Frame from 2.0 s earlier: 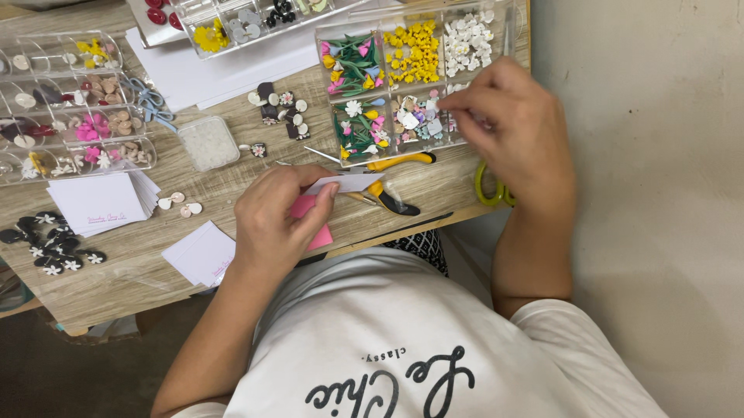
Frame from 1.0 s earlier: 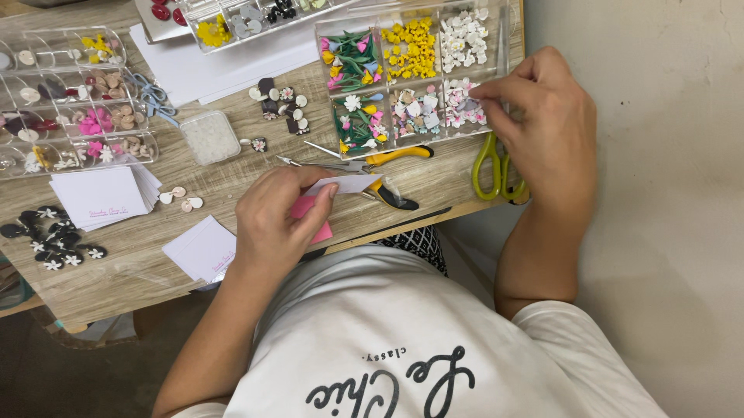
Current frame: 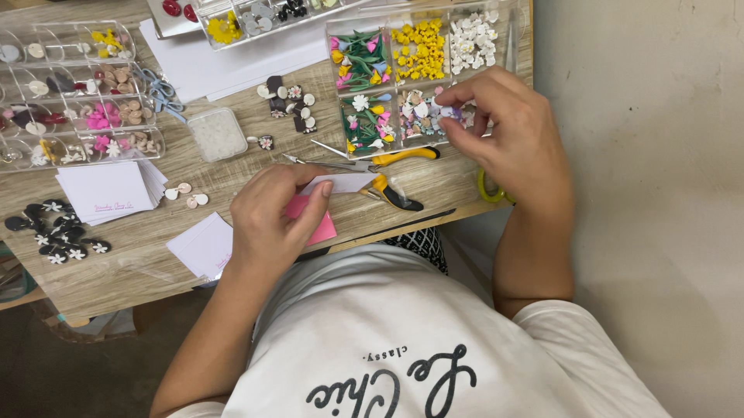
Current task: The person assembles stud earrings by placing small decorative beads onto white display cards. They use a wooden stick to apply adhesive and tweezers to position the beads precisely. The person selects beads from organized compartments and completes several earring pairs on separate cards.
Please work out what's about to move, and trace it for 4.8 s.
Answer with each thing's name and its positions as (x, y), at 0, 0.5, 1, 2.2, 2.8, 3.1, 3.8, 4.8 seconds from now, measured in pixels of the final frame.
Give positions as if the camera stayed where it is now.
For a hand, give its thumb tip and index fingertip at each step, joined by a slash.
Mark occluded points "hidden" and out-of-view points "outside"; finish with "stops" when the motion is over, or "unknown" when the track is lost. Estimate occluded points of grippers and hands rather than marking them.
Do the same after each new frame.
white earring display card: (344, 182) (343, 183) (344, 182) (332, 188) (313, 201) (310, 204) (283, 222) hidden
left hand: (325, 181)/(323, 178) (322, 181)/(320, 181) (323, 184)/(319, 183) (295, 208)/(296, 199) (232, 254)/(219, 241) (214, 278)/(207, 271) (187, 352)/(186, 346) (6, 417)/(9, 400)
right hand: (446, 120)/(443, 103) (428, 126)/(441, 119) (429, 121)/(448, 122) (374, 170)/(371, 156) (289, 215)/(272, 213) (291, 220)/(279, 219) (219, 332)/(205, 325) (55, 388)/(32, 380)

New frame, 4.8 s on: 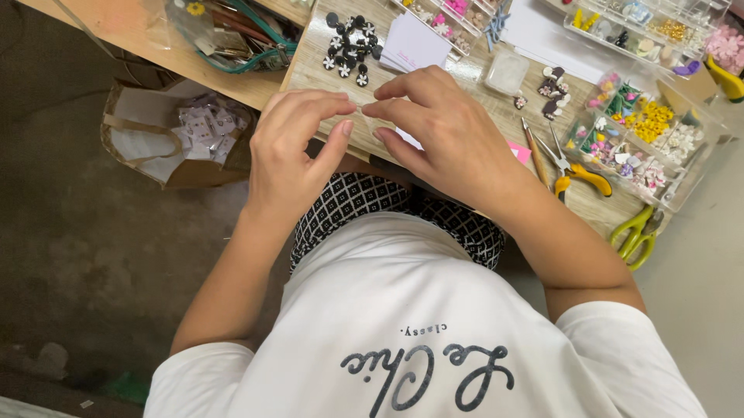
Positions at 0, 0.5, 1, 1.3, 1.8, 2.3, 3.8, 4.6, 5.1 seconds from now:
left hand: (347, 117)/(350, 109) (332, 52)/(334, 27) outside outside outside outside outside outside outside
right hand: (377, 127)/(366, 110) (353, 88)/(347, 64) outside outside outside outside outside outside outside

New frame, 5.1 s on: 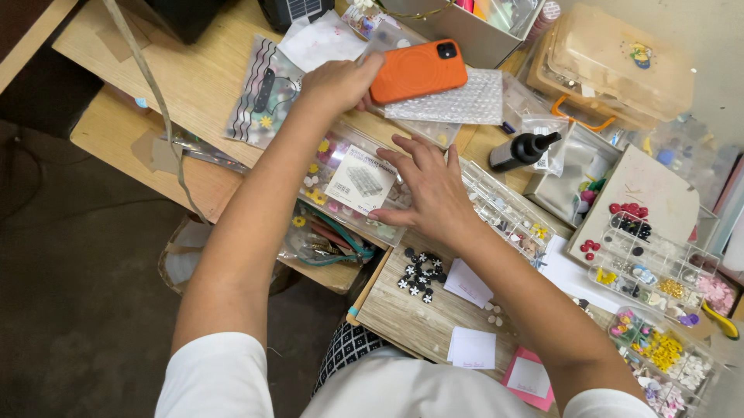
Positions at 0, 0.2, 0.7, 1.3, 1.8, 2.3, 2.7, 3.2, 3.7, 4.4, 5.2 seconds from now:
left hand: (379, 55)/(370, 112) (362, 75)/(345, 97) (287, 192)/(283, 166) (329, 216)/(274, 159) (321, 201)/(288, 160) (314, 145)/(324, 135) (333, 146)/(328, 142) (327, 141)/(325, 137) (310, 139)/(311, 138) (312, 143)/(323, 143) (319, 142)/(327, 133)
right hand: (372, 216)/(380, 152) (356, 230)/(361, 166) (330, 223)/(339, 182) (333, 216)/(341, 207) (402, 121)/(403, 122) (452, 93)/(438, 62) (448, 94)/(441, 63) (442, 101)/(438, 73) (349, 149)/(351, 154) (353, 137)/(353, 130) (351, 146)/(351, 149)

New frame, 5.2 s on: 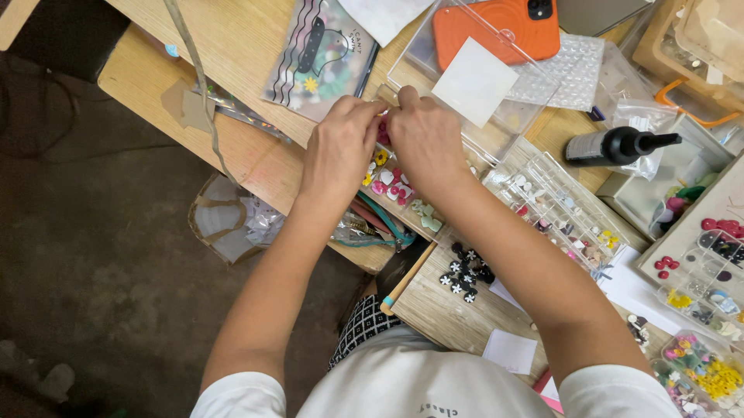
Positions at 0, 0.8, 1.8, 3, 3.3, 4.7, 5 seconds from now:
bunch of pink and red studs: (385, 128) (458, 112) (456, 137) (435, 162) (451, 161) (456, 153) (453, 168)
left hand: (374, 118)/(384, 107) (375, 121)/(377, 133) (387, 125)/(394, 131) (432, 159)/(444, 150) (387, 132)/(400, 126) (390, 117)/(395, 118) (442, 157)/(453, 147)
right hand: (407, 121)/(405, 125) (459, 94)/(458, 103) (465, 111)/(444, 105) (448, 133)/(426, 133) (462, 137)/(435, 127) (472, 135)/(438, 120) (469, 141)/(445, 141)

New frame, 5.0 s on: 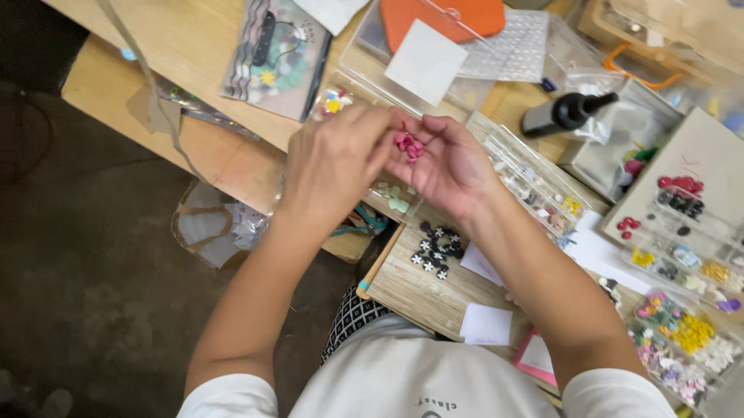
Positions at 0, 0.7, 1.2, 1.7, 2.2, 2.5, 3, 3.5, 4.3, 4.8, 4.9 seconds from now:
white earring display card: (538, 354) (538, 354) (538, 354) (538, 354) (538, 354) (538, 354) (538, 354) (543, 350) (559, 356) (567, 349) (566, 348)
bunch of pink and red studs: (408, 145) (541, 255) (637, 329) (718, 391) (657, 359) (622, 341) (567, 313) stops
red round stud earring: hidden hidden hidden hidden hidden hidden hidden hidden (645, 352) (658, 369) (645, 371)
left hand: (390, 133)/(399, 121) (642, 318)/(644, 312) (713, 374)/(709, 370) (684, 357)/(679, 353) (567, 344)/(557, 337) (540, 340)/(536, 330) (538, 350)/(536, 342) (552, 363)/(548, 340) (575, 361)/(573, 353) (579, 353)/(578, 350) (583, 353)/(585, 344)
right hand: (421, 118)/(399, 120) (570, 229)/(557, 250) outside outside (578, 316)/(593, 329) (563, 304)/(572, 307) (622, 335)/(619, 313) (597, 341)/(592, 333) (644, 356)/(642, 347) (655, 376)/(656, 358) (638, 378)/(642, 357)

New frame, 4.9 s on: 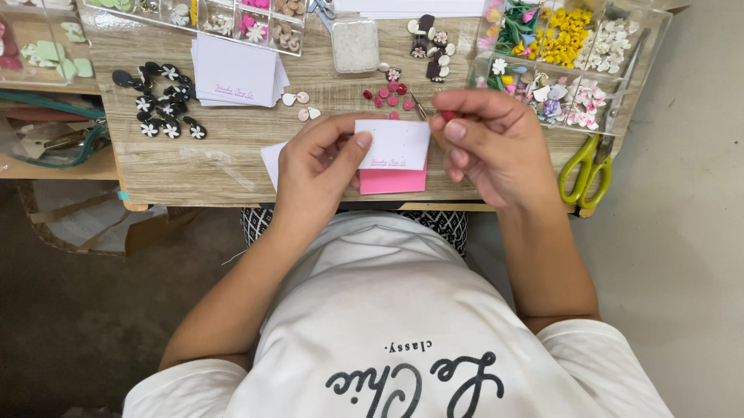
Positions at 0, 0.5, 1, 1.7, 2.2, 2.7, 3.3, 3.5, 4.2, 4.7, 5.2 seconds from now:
white earring display card: (392, 145) (394, 137) (394, 152) (412, 161) (410, 171) (316, 166) (320, 171) (321, 166) (366, 192) (373, 200) (391, 216)
red round stud earring: (449, 116) (392, 150) (395, 144) (411, 147) (400, 156) (291, 155) (300, 158) (297, 156) (317, 178) (334, 199) (356, 206)
left hand: (367, 136)/(375, 124) (368, 143)/(379, 121) (375, 152)/(386, 125) (397, 156)/(406, 135) (399, 161)/(404, 144) (287, 159)/(293, 144) (294, 161)/(297, 147) (290, 160)/(291, 147) (321, 193)/(317, 187) (333, 197)/(329, 189) (354, 205)/(348, 193)
right hand: (444, 130)/(439, 98) (392, 150)/(392, 141) (398, 142)/(409, 128) (416, 148)/(414, 135) (417, 156)/(417, 147) (395, 122)/(394, 115) (347, 88)/(346, 83) (344, 114)/(350, 113) (341, 170)/(336, 164) (342, 184)/(339, 176) (363, 202)/(361, 196)

